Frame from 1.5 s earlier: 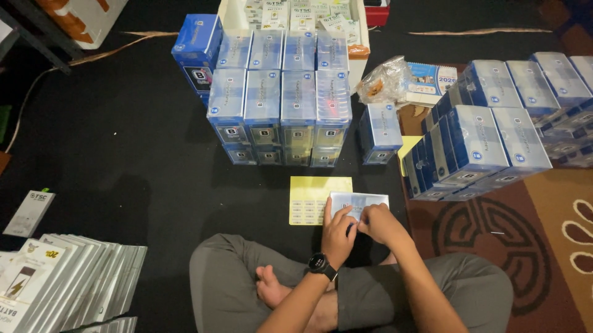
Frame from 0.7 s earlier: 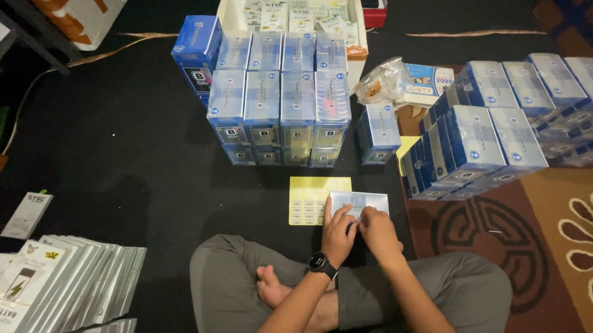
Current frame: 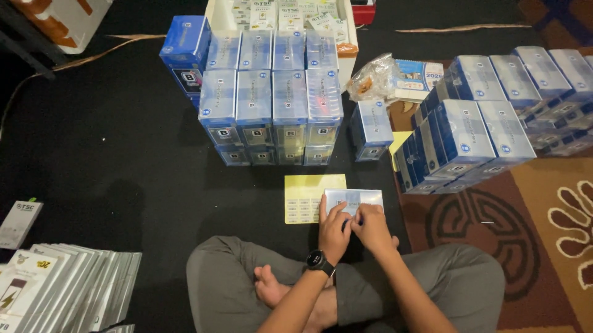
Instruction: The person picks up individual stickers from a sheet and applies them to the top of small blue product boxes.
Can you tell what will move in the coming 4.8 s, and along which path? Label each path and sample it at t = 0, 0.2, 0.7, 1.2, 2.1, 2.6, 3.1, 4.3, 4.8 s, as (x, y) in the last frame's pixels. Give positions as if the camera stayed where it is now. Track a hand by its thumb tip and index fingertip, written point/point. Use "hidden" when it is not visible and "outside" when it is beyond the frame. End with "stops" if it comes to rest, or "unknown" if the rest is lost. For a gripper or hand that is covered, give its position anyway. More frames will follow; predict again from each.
left hand: (351, 219)/(349, 220) (351, 219)/(349, 221) (346, 221)/(349, 222) (349, 222)/(349, 222) (342, 224)/(347, 226) stops
right hand: (354, 222)/(360, 223) (353, 222)/(360, 224) (355, 238)/(355, 223) (356, 221)/(354, 219) (356, 222)/(357, 221) (355, 224)/(356, 224) (356, 223)/(358, 224) (351, 226)/(354, 227) (351, 226)/(354, 228)

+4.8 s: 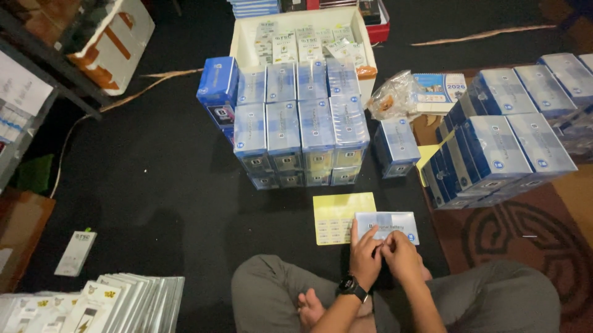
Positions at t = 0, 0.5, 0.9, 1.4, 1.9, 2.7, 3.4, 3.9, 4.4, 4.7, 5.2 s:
left hand: (378, 244)/(382, 247) (379, 244)/(384, 245) (378, 243)/(385, 242) (385, 243)/(389, 244) (385, 246)/(385, 249) (382, 243)/(385, 248) (389, 247)/(394, 252) (388, 250)/(391, 254) (381, 250)/(393, 250) (383, 246)/(390, 250) (383, 246)/(385, 254)
right hand: (385, 246)/(389, 249) (386, 246)/(385, 245) (387, 250)/(384, 249) (392, 273)/(389, 258) (434, 295)/(421, 291) (412, 303)/(406, 304) (382, 293)/(376, 293) (406, 298)/(401, 296) (394, 271)/(390, 267) (392, 257)/(391, 250) (393, 247)/(398, 249)

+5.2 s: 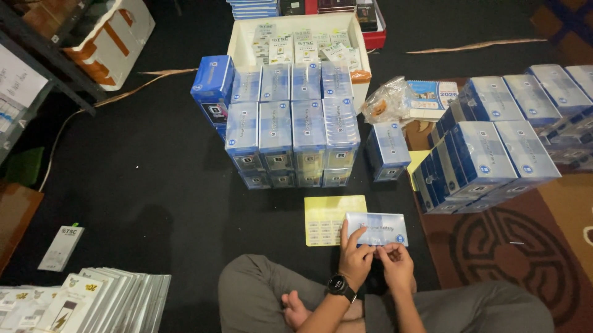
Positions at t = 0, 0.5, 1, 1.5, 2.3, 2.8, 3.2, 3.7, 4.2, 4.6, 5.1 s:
left hand: (369, 246)/(370, 254) (369, 246)/(369, 257) (370, 246)/(370, 253) (372, 242)/(370, 241) (372, 241)/(363, 229) (373, 243)/(358, 228) (373, 243)/(357, 227) (375, 242)/(368, 233) stops
right hand: (380, 247)/(384, 250) (379, 248)/(385, 248) (380, 248)/(386, 250) (378, 250)/(388, 249) (375, 244)/(371, 222) (376, 246)/(369, 229) (376, 247)/(370, 231) (380, 247)/(383, 245) (384, 266)/(380, 243) (380, 270)/(380, 243) (379, 262)/(380, 242)

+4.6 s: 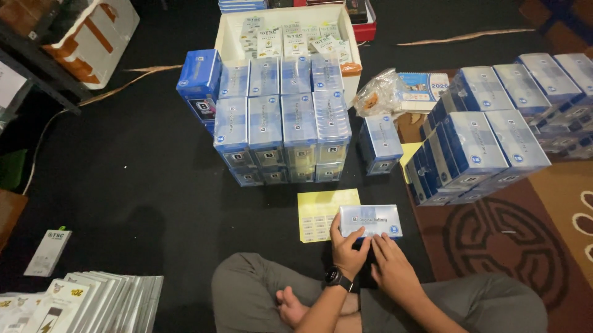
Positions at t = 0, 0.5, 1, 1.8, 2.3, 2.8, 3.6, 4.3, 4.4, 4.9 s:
left hand: (367, 236)/(364, 230) (366, 236)/(363, 231) (366, 238)/(363, 229) (364, 238)/(362, 229) (362, 236)/(361, 228) (362, 237)/(361, 227) (362, 238)/(362, 225) (364, 253)/(353, 227) (366, 256)/(363, 233) (364, 254)/(372, 239)
right hand: (373, 266)/(372, 239) (371, 258)/(372, 238) (371, 243)/(374, 237) (369, 247)/(370, 241) (365, 243)/(369, 236) (365, 244)/(373, 239) (369, 245)/(369, 241) stops

